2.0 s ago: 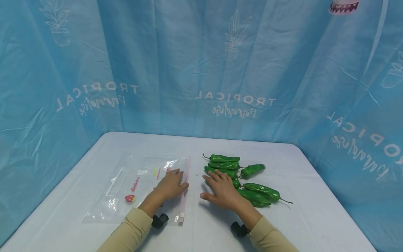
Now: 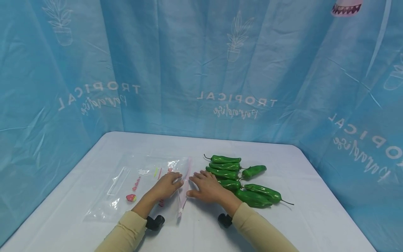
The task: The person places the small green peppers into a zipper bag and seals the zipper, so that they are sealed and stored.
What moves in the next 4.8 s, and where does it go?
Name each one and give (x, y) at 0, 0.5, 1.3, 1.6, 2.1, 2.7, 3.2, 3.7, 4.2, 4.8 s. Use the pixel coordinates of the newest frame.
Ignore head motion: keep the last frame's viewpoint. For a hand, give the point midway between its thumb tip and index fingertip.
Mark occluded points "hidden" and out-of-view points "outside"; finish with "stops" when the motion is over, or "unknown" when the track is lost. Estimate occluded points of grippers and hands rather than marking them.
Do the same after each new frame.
left hand: (178, 178) (177, 178) (175, 182) (175, 183) (175, 183) (175, 184) (175, 183) (176, 180) (175, 178) (172, 173)

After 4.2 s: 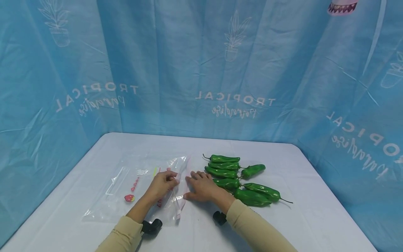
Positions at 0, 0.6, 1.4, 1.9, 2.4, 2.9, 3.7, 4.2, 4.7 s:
left hand: (174, 178) (170, 173) (165, 169) (162, 166) (160, 165) (157, 164) (158, 166) (161, 167) (162, 166)

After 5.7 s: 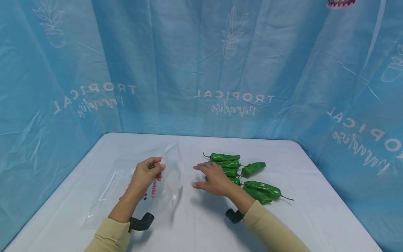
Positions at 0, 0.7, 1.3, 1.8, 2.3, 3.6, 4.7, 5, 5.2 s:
right hand: (189, 175) (209, 177) (231, 180) (241, 186) (248, 190) (257, 196) (256, 197) (256, 195) (255, 192)

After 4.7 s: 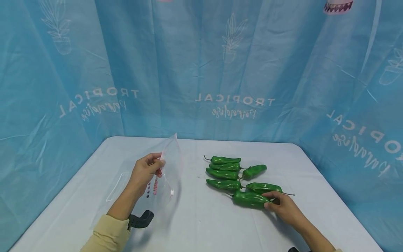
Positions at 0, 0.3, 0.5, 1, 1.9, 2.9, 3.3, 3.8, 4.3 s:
green pepper: (251, 200) (251, 198) (250, 196) (241, 189) (221, 179) (202, 169) (198, 167) (194, 166) (191, 165)
right hand: (257, 199) (257, 197) (255, 194) (248, 189) (228, 179) (209, 169) (205, 167) (201, 165) (196, 163)

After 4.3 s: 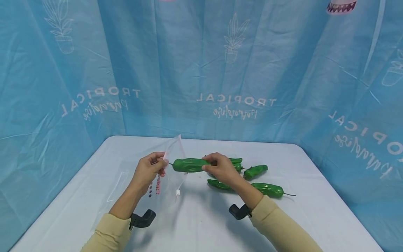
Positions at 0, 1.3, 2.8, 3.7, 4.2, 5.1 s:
green pepper: (192, 165) (185, 168) (156, 181) stops
right hand: (198, 163) (185, 164) (201, 165) (234, 173) (251, 175) (266, 183)

